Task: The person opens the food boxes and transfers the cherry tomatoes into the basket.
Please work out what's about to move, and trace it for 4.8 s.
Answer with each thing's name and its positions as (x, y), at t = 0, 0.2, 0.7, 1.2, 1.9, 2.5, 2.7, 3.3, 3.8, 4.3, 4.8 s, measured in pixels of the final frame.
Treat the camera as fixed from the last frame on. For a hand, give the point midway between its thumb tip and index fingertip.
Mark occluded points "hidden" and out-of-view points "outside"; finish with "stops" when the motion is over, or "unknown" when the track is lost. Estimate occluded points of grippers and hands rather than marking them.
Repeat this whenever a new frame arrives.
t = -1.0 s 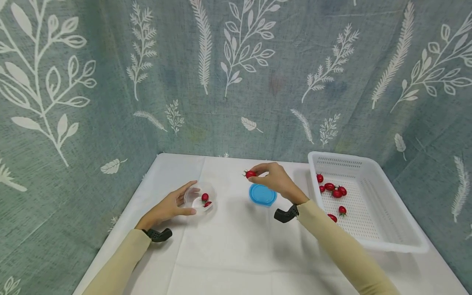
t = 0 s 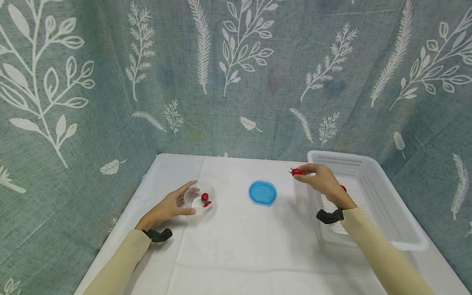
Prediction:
red cherry tomato: (296, 172) (305, 173) (324, 176) (335, 179) (345, 186) (346, 191) (345, 199) stops
right hand: (286, 174) (294, 175) (312, 176) (325, 179) (335, 187) (338, 193) (339, 192) (322, 180) (302, 174) (278, 175) (252, 178)

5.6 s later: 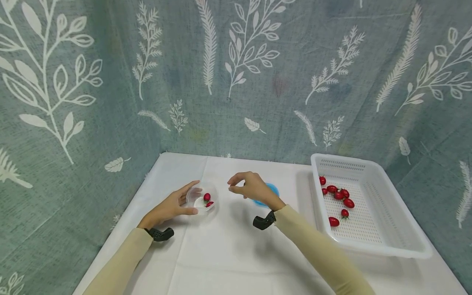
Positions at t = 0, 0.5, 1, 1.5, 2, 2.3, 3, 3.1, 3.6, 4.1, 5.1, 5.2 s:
right hand: (220, 187) (202, 193) (195, 200) (192, 202) (190, 198) (189, 203) (186, 204) (186, 204) (191, 205) (193, 206) (197, 196) (198, 195)

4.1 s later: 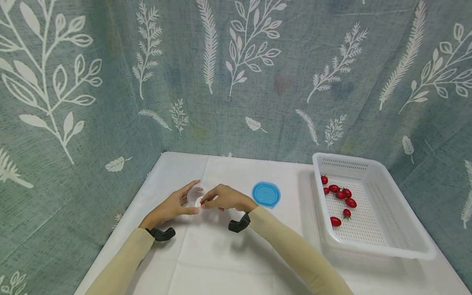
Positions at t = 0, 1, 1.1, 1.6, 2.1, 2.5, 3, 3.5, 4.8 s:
red cherry tomato: hidden (208, 194) (209, 193) (216, 189) (232, 184) (249, 180) (274, 177) (296, 176) (342, 186)
right hand: (193, 205) (198, 196) (199, 195) (203, 191) (221, 186) (237, 182) (261, 179) (283, 179) (329, 187)

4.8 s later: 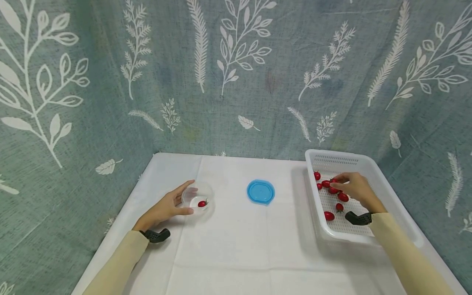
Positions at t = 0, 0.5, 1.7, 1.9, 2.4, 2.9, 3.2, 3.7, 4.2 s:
red cherry tomato: (334, 181) (339, 189) (336, 200) stops
right hand: (322, 183) (332, 194) (315, 181) (306, 178) (286, 175) (257, 177) (239, 180) (208, 191) (190, 195)

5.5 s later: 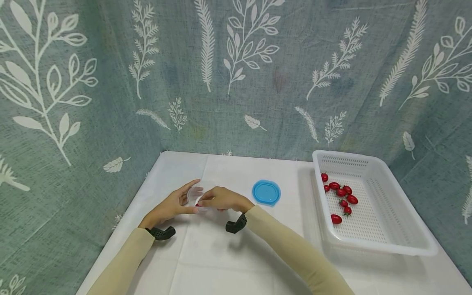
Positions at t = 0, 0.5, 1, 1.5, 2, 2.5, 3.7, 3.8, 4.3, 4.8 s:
red cherry tomato: (200, 205) (201, 203) (205, 198) (206, 195) (208, 192) (213, 190) (255, 177) (258, 177) (279, 175) (300, 176)
right hand: (191, 204) (191, 205) (195, 200) (196, 196) (198, 192) (204, 189) (243, 179) (247, 179) (267, 176) (287, 177)

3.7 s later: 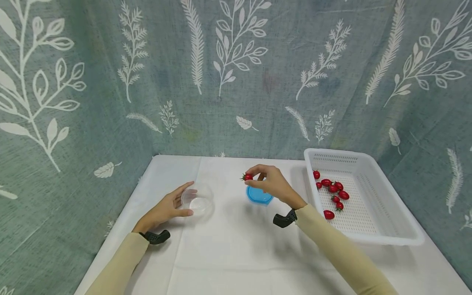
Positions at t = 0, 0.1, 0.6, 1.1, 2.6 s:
red cherry tomato: (248, 177) (252, 177) (271, 174) (292, 174) (333, 185)
right hand: (236, 179) (240, 179) (260, 176) (279, 176) (320, 184)

